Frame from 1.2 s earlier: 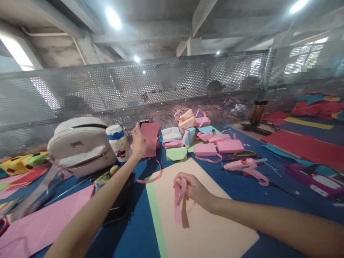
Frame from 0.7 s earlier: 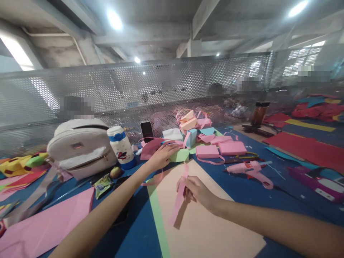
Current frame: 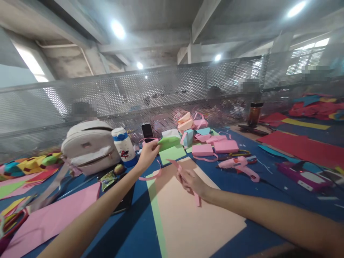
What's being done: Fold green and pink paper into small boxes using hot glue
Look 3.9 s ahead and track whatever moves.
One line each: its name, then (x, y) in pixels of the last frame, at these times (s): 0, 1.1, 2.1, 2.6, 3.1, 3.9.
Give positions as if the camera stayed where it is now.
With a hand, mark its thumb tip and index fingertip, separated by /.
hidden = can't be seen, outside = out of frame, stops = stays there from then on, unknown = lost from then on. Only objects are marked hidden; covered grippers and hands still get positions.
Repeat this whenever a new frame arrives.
pink paper strip: (185, 178) (180, 169) (179, 164) stops
green paper box: (171, 149) (171, 210) (176, 210) (179, 206) (173, 197) (183, 201)
pink hot glue gun: (239, 164) (239, 164) (239, 164) hidden hidden (190, 167)
left hand: (165, 143)/(163, 147) (168, 189)/(169, 190) (165, 195)/(172, 184) (168, 196)/(173, 190) (166, 196)/(175, 194) (180, 200)/(185, 206)
right hand: (178, 166)/(181, 181) (180, 173)/(175, 175) (233, 192)/(235, 201) unknown

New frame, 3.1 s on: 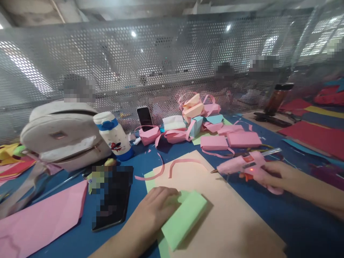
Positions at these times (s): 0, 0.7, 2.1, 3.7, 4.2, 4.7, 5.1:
green paper box: (184, 217) (196, 219) (196, 221) (202, 242) stops
pink hot glue gun: hidden (207, 172) (205, 182) (202, 193) stops
left hand: (172, 208)/(184, 206) (193, 220)/(199, 225) (186, 224)/(191, 225) (186, 240)/(190, 236) stops

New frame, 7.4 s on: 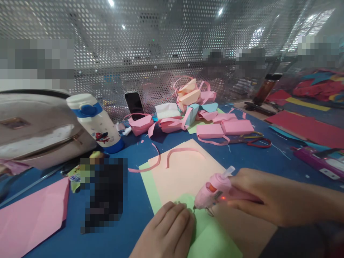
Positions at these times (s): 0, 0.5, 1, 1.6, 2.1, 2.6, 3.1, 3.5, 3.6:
green paper box: (209, 231) (208, 229) (208, 229) (208, 229) (209, 228) (201, 229) (196, 235) (196, 238) (195, 238)
pink hot glue gun: (217, 190) (221, 182) (220, 178) (219, 178) (208, 176) (216, 177) (224, 179) (233, 180) (237, 180)
left hand: (190, 228)/(196, 216) (189, 228)/(196, 217) (190, 226)/(196, 217) (190, 227)/(195, 220) (189, 229)/(195, 221) (184, 212)/(186, 201) (179, 203)/(184, 209) (177, 204)/(182, 213) (177, 203)/(182, 213)
right hand: (228, 200)/(239, 207) (230, 191)/(245, 200) (227, 186)/(241, 193) (227, 187)/(238, 192) (215, 183)/(228, 190) unknown

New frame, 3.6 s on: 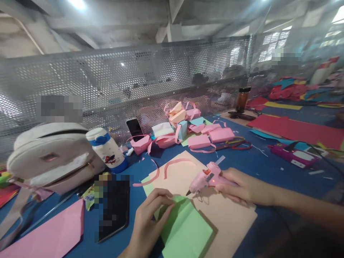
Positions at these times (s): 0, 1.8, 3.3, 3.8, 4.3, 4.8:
green paper box: (185, 226) (181, 227) (179, 230) (179, 230) (179, 222) (180, 223)
pink hot glue gun: (210, 176) (243, 150) stops
left hand: (171, 202)/(174, 209) (166, 197)/(166, 201) (165, 198)/(166, 201) (165, 198)/(166, 198) (166, 196)/(166, 195) (169, 196)/(169, 198)

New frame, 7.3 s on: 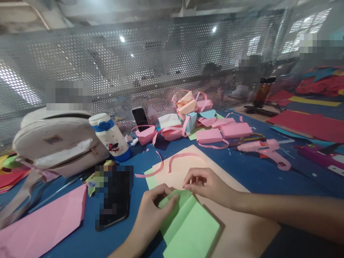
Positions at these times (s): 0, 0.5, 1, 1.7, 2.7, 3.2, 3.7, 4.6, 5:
green paper box: (189, 226) (190, 226) (192, 227) (193, 232) (191, 232) (185, 229) (183, 225) stops
left hand: (178, 194)/(173, 205) (179, 196)/(174, 206) (182, 199)/(175, 209) (184, 200)/(179, 209) (182, 199)/(183, 204) (177, 194)/(176, 202) (172, 200)/(177, 205) stops
right hand: (184, 188)/(185, 190) (183, 193)/(183, 193) (183, 192)/(185, 194) (183, 196)/(185, 197) (183, 193)/(186, 195) (185, 183)/(191, 187) (188, 195)/(187, 194) (187, 183)/(191, 188) (189, 179)/(193, 185)

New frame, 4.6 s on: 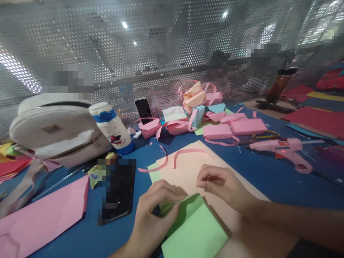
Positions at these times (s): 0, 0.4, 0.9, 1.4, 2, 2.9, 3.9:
green paper box: (193, 227) (192, 227) (192, 228) (189, 233) (189, 239) (194, 222) (190, 215)
left hand: (178, 198)/(185, 206) (178, 197)/(185, 203) (177, 195)/(183, 201) (179, 195)/(183, 198) (182, 197)/(181, 195) (175, 186)/(175, 205) (171, 185)/(166, 203)
right hand: (196, 182)/(199, 188) (198, 178)/(202, 185) (201, 174)/(212, 189) (270, 257)/(258, 238) (191, 195)/(189, 200) (189, 178)/(193, 182) (200, 181)/(203, 187)

